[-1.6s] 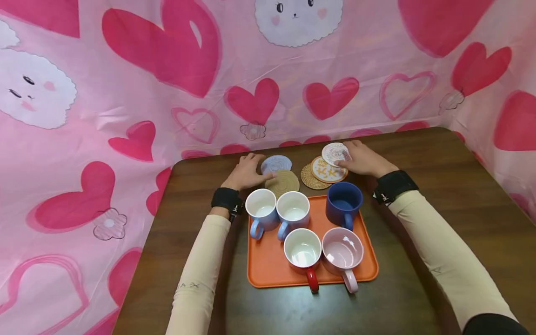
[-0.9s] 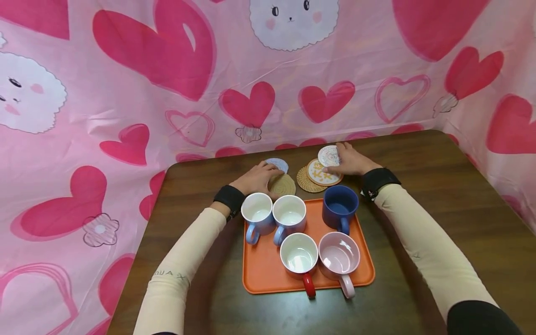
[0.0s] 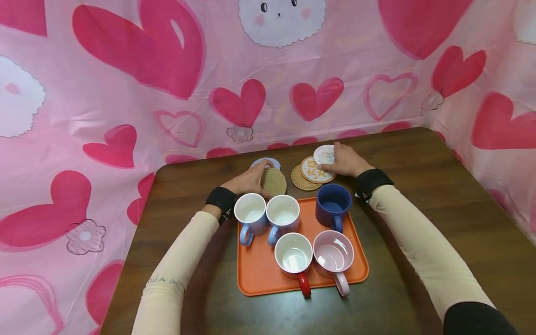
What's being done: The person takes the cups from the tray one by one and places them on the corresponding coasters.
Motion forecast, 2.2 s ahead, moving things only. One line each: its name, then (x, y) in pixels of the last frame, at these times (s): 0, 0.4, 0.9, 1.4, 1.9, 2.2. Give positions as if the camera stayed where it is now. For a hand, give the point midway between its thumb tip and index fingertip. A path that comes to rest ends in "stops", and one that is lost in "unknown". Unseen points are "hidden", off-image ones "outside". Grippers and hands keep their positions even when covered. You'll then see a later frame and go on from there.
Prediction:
tan round coaster: (273, 182) (254, 172) (226, 178) (227, 182) (229, 187) hidden
white speckled coaster: (327, 155) (350, 148) (362, 160) (360, 163) (367, 162) (371, 162)
left hand: (270, 182) (251, 172) (224, 169) (227, 176) (244, 170) (258, 168)
right hand: (325, 156) (348, 146) (361, 160) (360, 168) (340, 157) (326, 161)

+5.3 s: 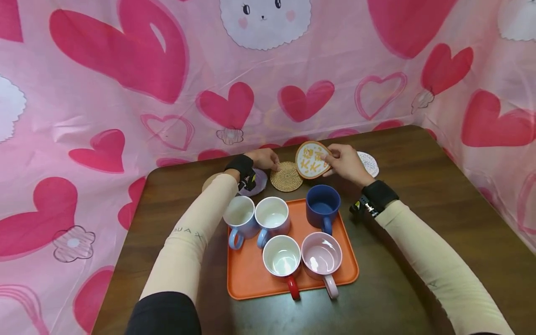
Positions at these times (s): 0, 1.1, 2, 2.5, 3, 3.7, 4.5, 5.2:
orange and white printed coaster: (313, 160) (324, 164) (318, 169) stops
white speckled coaster: (365, 165) (365, 165) (365, 165) (365, 165) (357, 165) (355, 164) (350, 163) (350, 164)
left hand: (274, 169) (231, 156) (216, 190) (216, 186) (217, 186) (216, 187) (216, 188) (210, 186)
right hand: (318, 156) (331, 160) (325, 166) (327, 162) (355, 152) (354, 159) (349, 159) (346, 168)

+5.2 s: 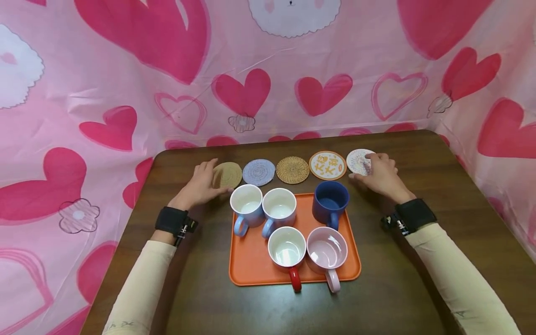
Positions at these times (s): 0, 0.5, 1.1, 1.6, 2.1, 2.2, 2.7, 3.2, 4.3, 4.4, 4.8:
left hand: (218, 173) (221, 187) (240, 223) (241, 223) (237, 225) (238, 225) (237, 226) (238, 226) (235, 225) (235, 225) (229, 222)
right hand: (357, 166) (352, 193) (344, 222) stops

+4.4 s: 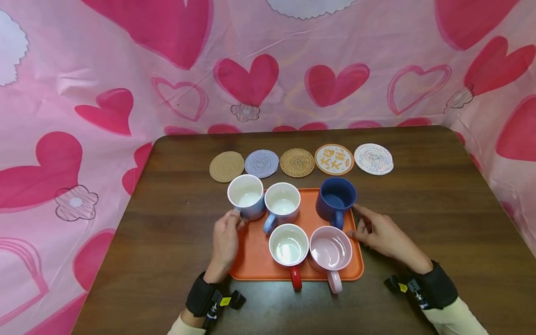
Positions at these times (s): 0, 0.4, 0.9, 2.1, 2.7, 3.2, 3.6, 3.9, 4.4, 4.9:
light blue mug: (247, 197) (241, 193) (239, 187) (214, 157) (215, 151) (218, 151) (218, 151) stops
left hand: (234, 220) (228, 217) (225, 210) (204, 178) (206, 169) (208, 166) (210, 167) stops

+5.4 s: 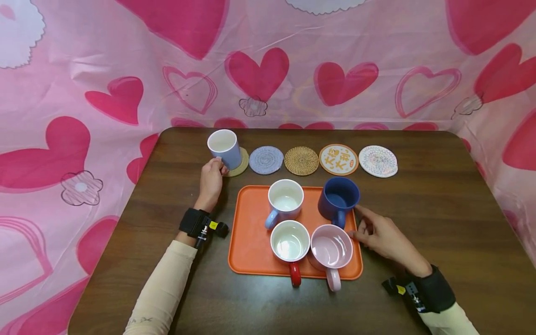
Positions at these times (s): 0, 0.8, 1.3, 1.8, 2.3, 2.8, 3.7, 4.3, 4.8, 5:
left hand: (216, 164) (216, 162) (204, 166) (227, 185) (256, 209) (270, 221) (277, 217) (270, 215) (270, 211) (272, 208)

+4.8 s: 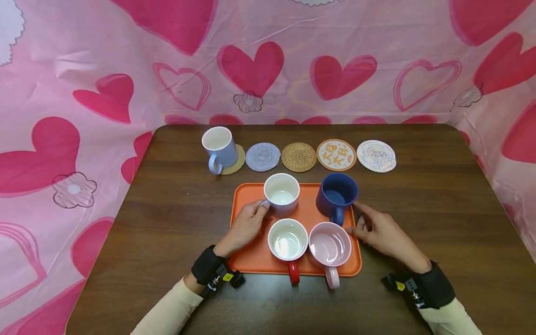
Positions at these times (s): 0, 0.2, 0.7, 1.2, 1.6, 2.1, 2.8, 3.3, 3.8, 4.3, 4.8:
light blue mug: (281, 195) (282, 195) (278, 194) (273, 187) (269, 180) (265, 169) (261, 150) (257, 144) (259, 143) stops
left hand: (267, 210) (269, 207) (262, 210) (258, 205) (255, 199) (252, 188) (249, 168) (248, 159) (251, 156) stops

